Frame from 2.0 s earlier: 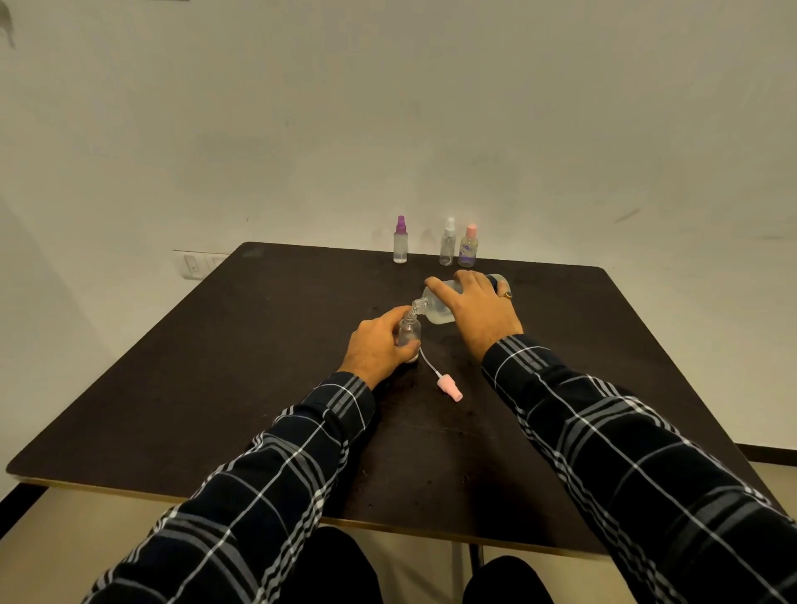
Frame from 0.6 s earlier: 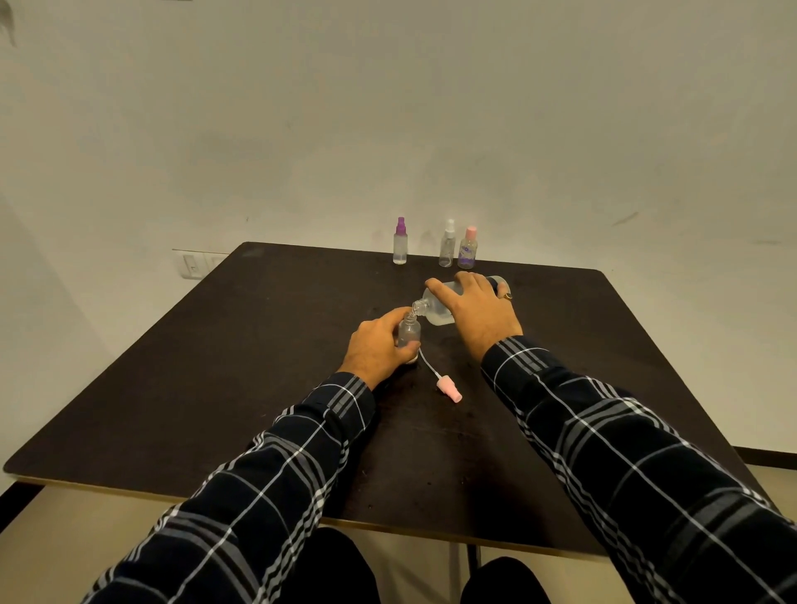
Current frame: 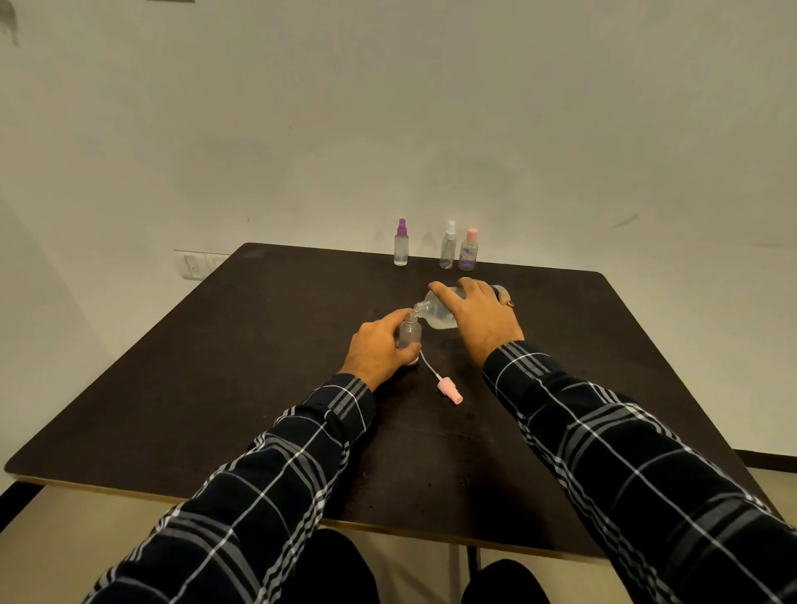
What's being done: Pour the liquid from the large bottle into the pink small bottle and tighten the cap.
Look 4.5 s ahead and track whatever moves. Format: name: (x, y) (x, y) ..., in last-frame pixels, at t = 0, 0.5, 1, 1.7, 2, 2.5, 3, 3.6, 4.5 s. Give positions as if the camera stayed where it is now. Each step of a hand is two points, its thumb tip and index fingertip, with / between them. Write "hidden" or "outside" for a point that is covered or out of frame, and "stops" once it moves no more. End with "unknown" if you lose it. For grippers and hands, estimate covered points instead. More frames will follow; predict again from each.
large clear bottle with blue label: (463, 308) (458, 317) (477, 320) (480, 314) stops
pink spray cap with tube: (448, 390) (448, 390) (448, 390) (464, 354) (467, 331) (439, 316) (453, 303) (418, 311) (412, 311)
left hand: (418, 345)/(411, 308) (419, 345)/(417, 310) (418, 345)/(416, 310) (418, 344)/(406, 319) (417, 345)/(405, 320) (418, 346)/(407, 320) stops
right hand: (459, 335)/(435, 280) (449, 337)/(447, 287) (463, 326)/(500, 285) (459, 352)/(466, 348) (465, 334)/(467, 315) (439, 316)/(436, 303) (445, 312)/(448, 301) (417, 314)/(418, 307) (405, 320)/(416, 311)

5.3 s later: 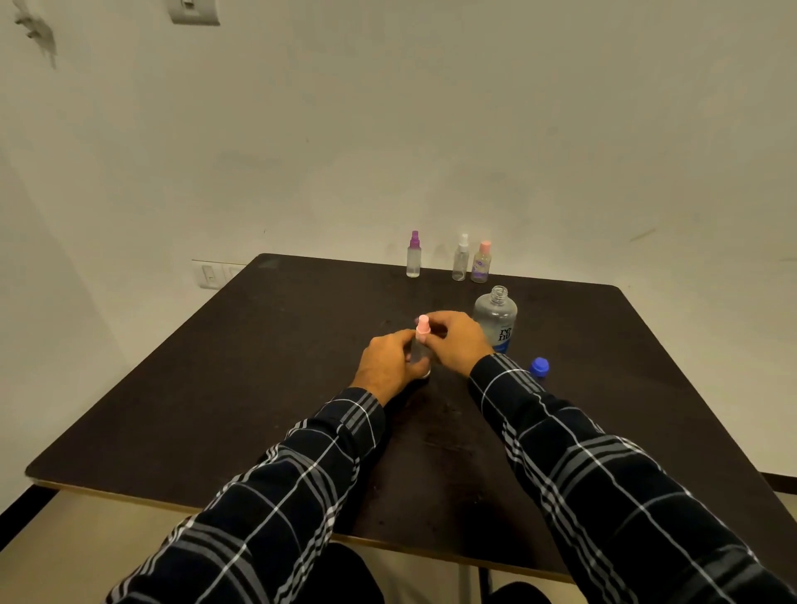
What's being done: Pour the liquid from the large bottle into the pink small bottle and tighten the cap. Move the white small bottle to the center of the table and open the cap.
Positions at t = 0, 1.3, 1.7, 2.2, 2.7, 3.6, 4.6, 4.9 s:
small clear bottle for pink spray cap: (421, 354) (425, 349) (442, 300) (442, 266) stops
pink spray cap with tube: (423, 328) (425, 322) (442, 277) (441, 245) stops
small clear bottle for white spray cap: (461, 264) (461, 264) (461, 264) (461, 264) (461, 264) (456, 274) (429, 369) (431, 370)
white spray cap with tube: (463, 242) (463, 242) (463, 242) (463, 242) (463, 242) (457, 250) (434, 338) (434, 337)
left hand: (427, 361)/(421, 344) (432, 354)/(426, 333) (449, 305)/(443, 290) (447, 270)/(438, 260) (450, 263)/(440, 225) (463, 252)/(457, 247) (428, 367)/(434, 343) (431, 371)/(434, 348)
right hand: (417, 337)/(419, 322) (473, 358)/(509, 332) (482, 343)/(513, 323) (483, 337)/(515, 317) (482, 335)/(516, 316) (481, 337)/(511, 320) (426, 348)/(439, 343) (429, 346)/(439, 343)

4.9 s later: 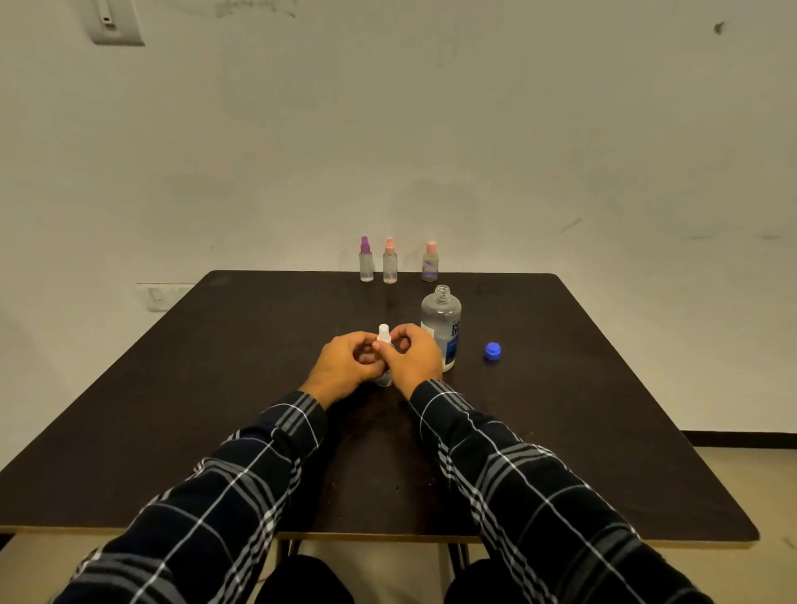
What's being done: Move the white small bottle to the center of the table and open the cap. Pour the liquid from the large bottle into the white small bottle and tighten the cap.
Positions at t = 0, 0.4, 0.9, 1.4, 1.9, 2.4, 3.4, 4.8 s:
large clear bottle with blue label: (440, 330) (440, 330) (440, 330) (440, 330) (440, 330) (440, 330) (440, 330) (426, 338)
white spray cap with tube: (384, 334) (383, 336) (383, 334) (383, 334) (383, 334) (381, 329) (420, 381) (417, 386)
right hand: (379, 343)/(388, 339) (373, 350)/(396, 337) (370, 340)/(394, 327) (376, 342)/(394, 325) (379, 348)/(394, 338) (378, 338)/(387, 333) (404, 379)/(428, 375) (420, 358)/(415, 315)

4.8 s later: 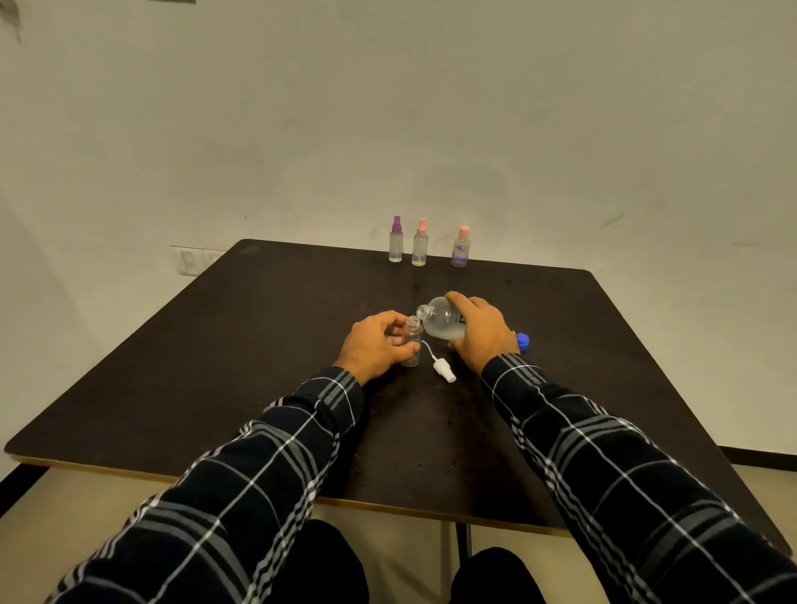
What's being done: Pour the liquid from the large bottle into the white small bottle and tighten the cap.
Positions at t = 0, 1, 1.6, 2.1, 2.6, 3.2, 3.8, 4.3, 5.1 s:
large clear bottle with blue label: (456, 321) (457, 318) (461, 312) (463, 306) stops
right hand: (448, 342)/(447, 298) (451, 338)/(445, 294) (459, 331)/(447, 287) (461, 328)/(445, 283) stops

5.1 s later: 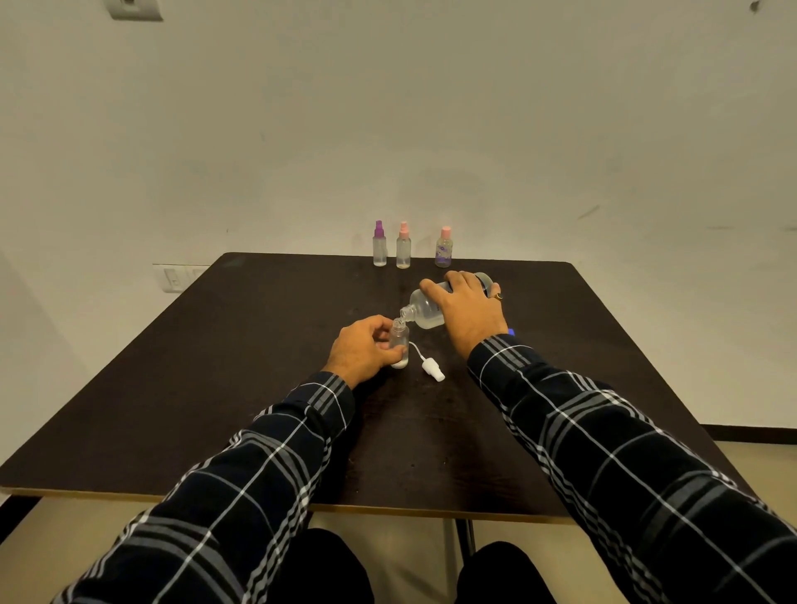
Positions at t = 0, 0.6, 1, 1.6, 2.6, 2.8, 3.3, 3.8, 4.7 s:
large clear bottle with blue label: (447, 301) (448, 301) (447, 302) (447, 311) (461, 314) stops
white spray cap with tube: (432, 369) (432, 369) (432, 369) (432, 369) (432, 369) (430, 366) (451, 320) (436, 315) (398, 316)
right hand: (444, 329)/(425, 281) (444, 329)/(425, 281) (443, 329)/(425, 281) (444, 331)/(432, 286) (436, 349)/(463, 348) (421, 372)/(439, 363) (459, 346)/(460, 310) (448, 337)/(439, 299) (396, 322)/(390, 312)

